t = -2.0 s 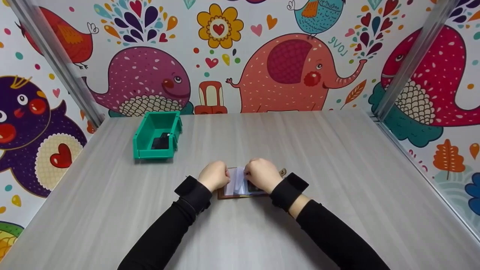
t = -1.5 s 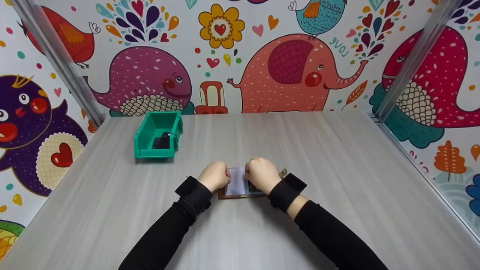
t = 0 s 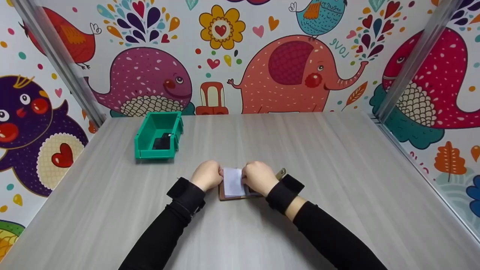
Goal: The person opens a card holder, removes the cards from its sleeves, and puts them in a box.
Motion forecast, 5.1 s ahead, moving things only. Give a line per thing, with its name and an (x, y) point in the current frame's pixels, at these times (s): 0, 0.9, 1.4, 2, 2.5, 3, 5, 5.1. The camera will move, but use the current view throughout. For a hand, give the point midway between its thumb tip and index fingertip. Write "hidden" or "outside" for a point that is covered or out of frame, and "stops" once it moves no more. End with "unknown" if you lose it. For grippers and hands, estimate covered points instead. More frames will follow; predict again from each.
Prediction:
right hand: (243, 184) (243, 184) (244, 184) (244, 185) (252, 178) (265, 175) (265, 181) (266, 181)

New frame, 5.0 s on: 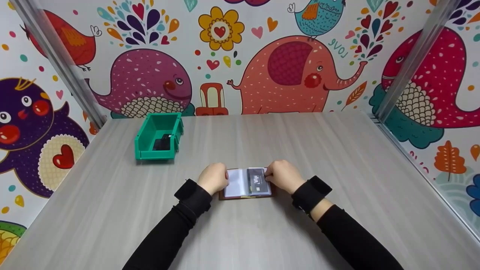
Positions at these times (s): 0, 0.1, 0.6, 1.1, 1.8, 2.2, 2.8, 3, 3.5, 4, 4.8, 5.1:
left hand: (225, 185) (225, 185) (226, 183) (240, 183) (245, 186) stops

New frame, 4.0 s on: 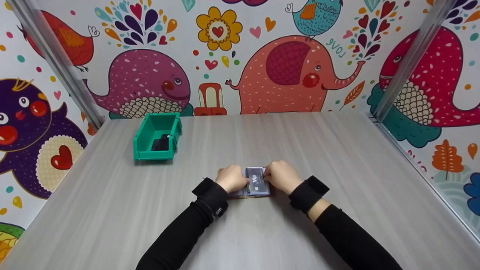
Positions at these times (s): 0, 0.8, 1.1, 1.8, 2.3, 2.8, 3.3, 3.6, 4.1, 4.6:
black VIP card: (256, 180) (254, 180) (252, 180) (248, 180) (246, 180) (243, 179) (238, 177) (237, 176) (229, 170) (207, 153)
left hand: (245, 184) (244, 184) (243, 185) (238, 185) (233, 183) (230, 181) (224, 178) (224, 177) (213, 172) (195, 158)

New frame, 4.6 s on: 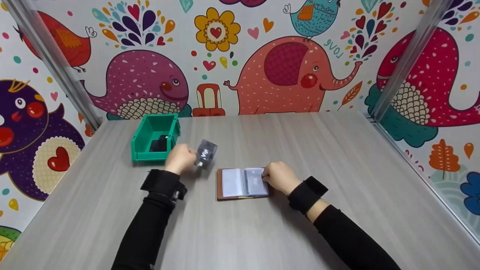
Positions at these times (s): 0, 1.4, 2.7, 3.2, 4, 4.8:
black VIP card: (205, 154) (155, 132) (159, 145) stops
left hand: (193, 158) (145, 139) (146, 140) (149, 143) (176, 146) (204, 157)

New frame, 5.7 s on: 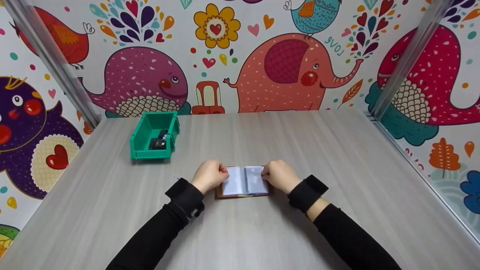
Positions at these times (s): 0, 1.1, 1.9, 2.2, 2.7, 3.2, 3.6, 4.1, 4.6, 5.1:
right hand: (263, 180) (263, 178) (261, 172) (261, 173) (261, 175) (258, 176) (255, 178) (251, 179) (247, 178) (245, 179)

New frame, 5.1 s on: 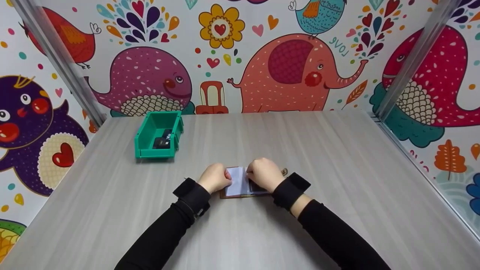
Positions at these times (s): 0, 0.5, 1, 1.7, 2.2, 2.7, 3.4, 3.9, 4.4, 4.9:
right hand: (248, 179) (245, 181) (245, 183) (244, 182) (244, 181) (245, 182) (244, 183) (256, 177) (266, 175) (266, 177)

